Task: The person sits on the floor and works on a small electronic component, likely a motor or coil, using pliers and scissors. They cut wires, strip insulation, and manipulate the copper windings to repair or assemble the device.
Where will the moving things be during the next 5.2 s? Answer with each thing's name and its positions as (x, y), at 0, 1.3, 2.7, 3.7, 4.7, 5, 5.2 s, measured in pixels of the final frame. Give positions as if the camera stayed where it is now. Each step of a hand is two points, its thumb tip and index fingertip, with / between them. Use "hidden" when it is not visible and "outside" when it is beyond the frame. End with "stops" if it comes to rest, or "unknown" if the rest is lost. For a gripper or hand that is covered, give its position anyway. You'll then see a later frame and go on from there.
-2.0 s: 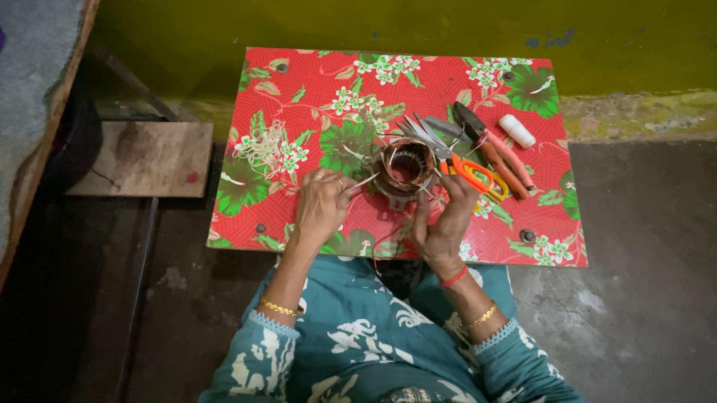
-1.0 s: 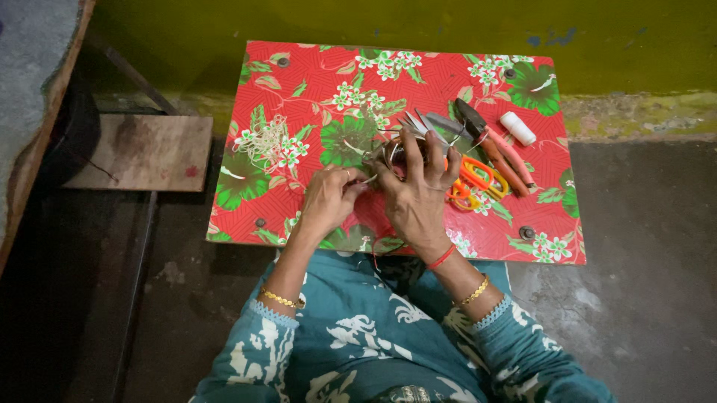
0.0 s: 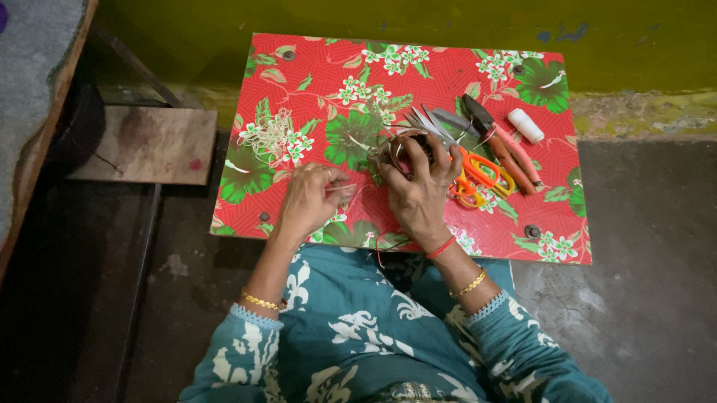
thin wooden stick: (341, 187) (369, 180) (370, 178) stops
left hand: (350, 191)/(346, 182) (370, 179)/(375, 171) (371, 183)/(378, 177) (377, 179)/(381, 173) stops
right hand: (390, 176)/(383, 164) (389, 186)/(397, 171) (390, 176)/(393, 175) (390, 188)/(398, 185) stops

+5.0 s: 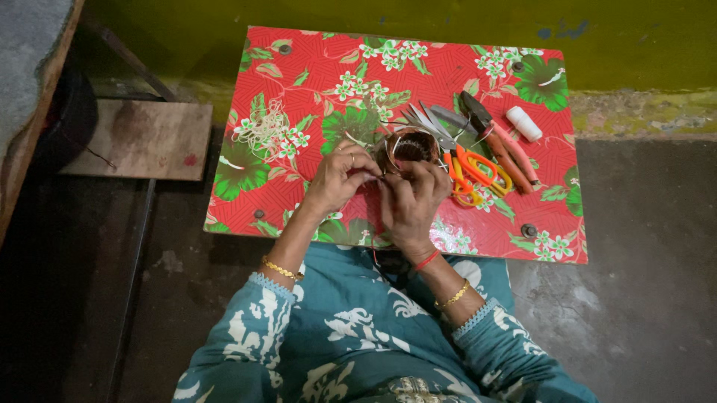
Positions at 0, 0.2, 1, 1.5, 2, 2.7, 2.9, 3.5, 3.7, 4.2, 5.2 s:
thin wooden stick: (371, 176) (370, 177) (333, 158) stops
left hand: (373, 179)/(376, 172) (374, 178)/(375, 171) (357, 179)/(354, 178) (370, 172)/(371, 178) (369, 168)/(370, 175) (369, 169)/(372, 180) (367, 170)/(368, 173) (352, 167)/(362, 169) (368, 167)/(369, 166) (378, 177)/(374, 179) (394, 149)/(384, 135)
right hand: (384, 183)/(391, 177) (383, 184)/(391, 180) (383, 193)/(385, 182) (386, 182)/(413, 160) (390, 176)/(408, 164) (395, 175)/(403, 168) (389, 175)/(405, 160) (411, 177)/(413, 159) (410, 176)/(413, 159) (410, 173)/(412, 159) (432, 154)/(429, 142)

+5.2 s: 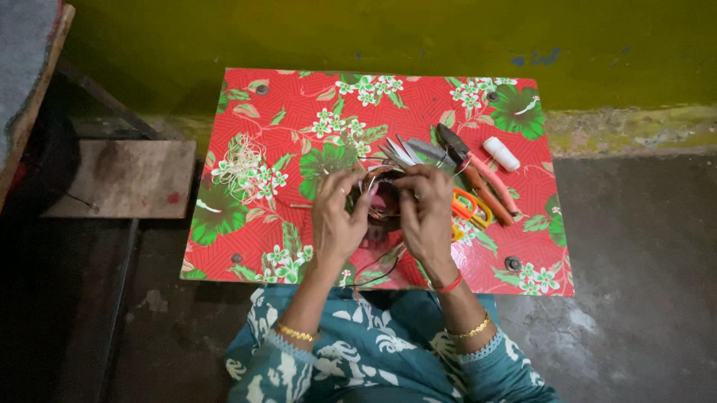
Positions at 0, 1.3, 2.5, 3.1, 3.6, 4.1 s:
left hand: (369, 189)/(358, 175) (369, 170)/(365, 167) (362, 209)/(339, 187) stops
right hand: (407, 193)/(402, 182) (430, 175)/(428, 175) (448, 175)/(441, 162) (446, 219)/(441, 191) (416, 221)/(425, 201) (418, 217)/(419, 210)

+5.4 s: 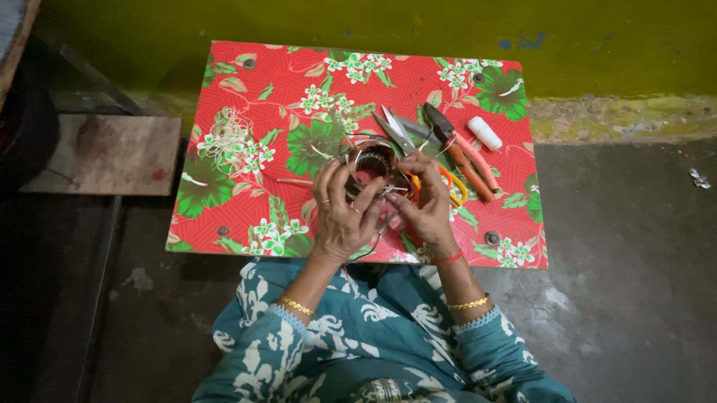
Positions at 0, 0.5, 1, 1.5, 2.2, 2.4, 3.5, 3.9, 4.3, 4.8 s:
left hand: (379, 201)/(378, 177) (396, 189)/(400, 179) (382, 207)/(376, 180) (359, 192)/(347, 168) (308, 175)/(293, 161) (311, 176)/(297, 161) (353, 180)/(346, 146) (353, 179)/(344, 146) (353, 181)/(340, 145) (350, 181)/(332, 146)
right hand: (388, 197)/(398, 170) (405, 192)/(410, 185) (439, 180)/(436, 172) (438, 186)/(433, 171) (441, 179)/(439, 167) (435, 182)/(431, 169) (426, 182)/(420, 171) (422, 180)/(420, 170) (422, 168)/(421, 161) (426, 155)/(415, 150)

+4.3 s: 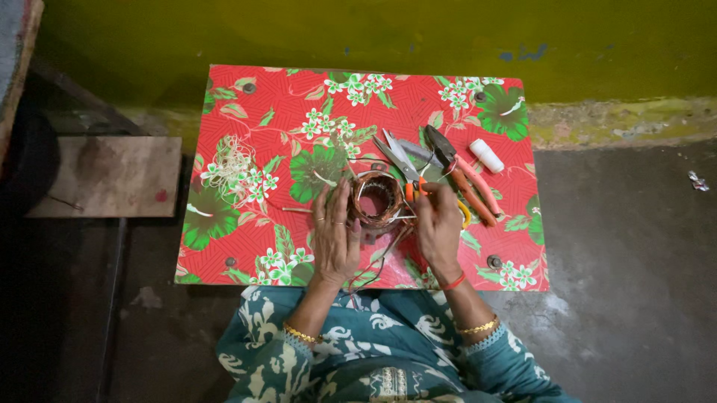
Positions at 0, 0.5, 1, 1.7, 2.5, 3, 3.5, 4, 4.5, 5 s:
copper-wound motor stator: (375, 200) (374, 201) (376, 200) (366, 197) (356, 187) (354, 187) (356, 185) stops
left hand: (358, 219)/(344, 182) (355, 219)/(337, 183) (351, 244)/(346, 223) (324, 208)/(335, 196) (301, 181)/(316, 170) (307, 180)/(310, 171) (325, 181)/(296, 170) (372, 195)/(368, 190) (371, 191)/(371, 185) (378, 191)/(371, 185)
right hand: (426, 197)/(425, 190) (430, 187)/(418, 179) (431, 188)/(414, 179) (423, 214)/(411, 195) (410, 207)/(415, 186) (384, 205)/(391, 183) (381, 200)/(392, 180) (378, 201)/(386, 179) stops

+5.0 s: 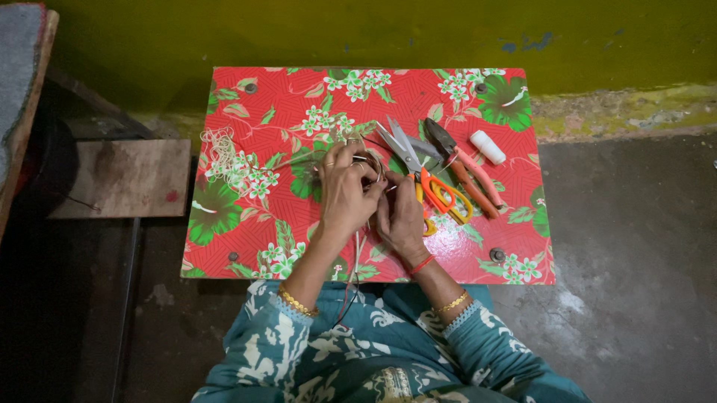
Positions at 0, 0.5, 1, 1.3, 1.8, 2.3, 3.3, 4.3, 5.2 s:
left hand: (382, 185)/(374, 180) (382, 177)/(374, 172) (383, 179)/(372, 175) (381, 179)/(370, 172) (381, 179)/(371, 172) (382, 184)/(376, 179) (383, 167)/(373, 171) (382, 164)/(370, 172) (382, 173)/(374, 172)
right hand: (382, 194)/(389, 174) (377, 195)/(389, 174) (380, 194)/(389, 174) (379, 194)/(389, 174) (378, 196)/(388, 173) (383, 195)/(388, 173) (379, 196)/(388, 172) (390, 179)/(382, 156) (396, 163)/(397, 164)

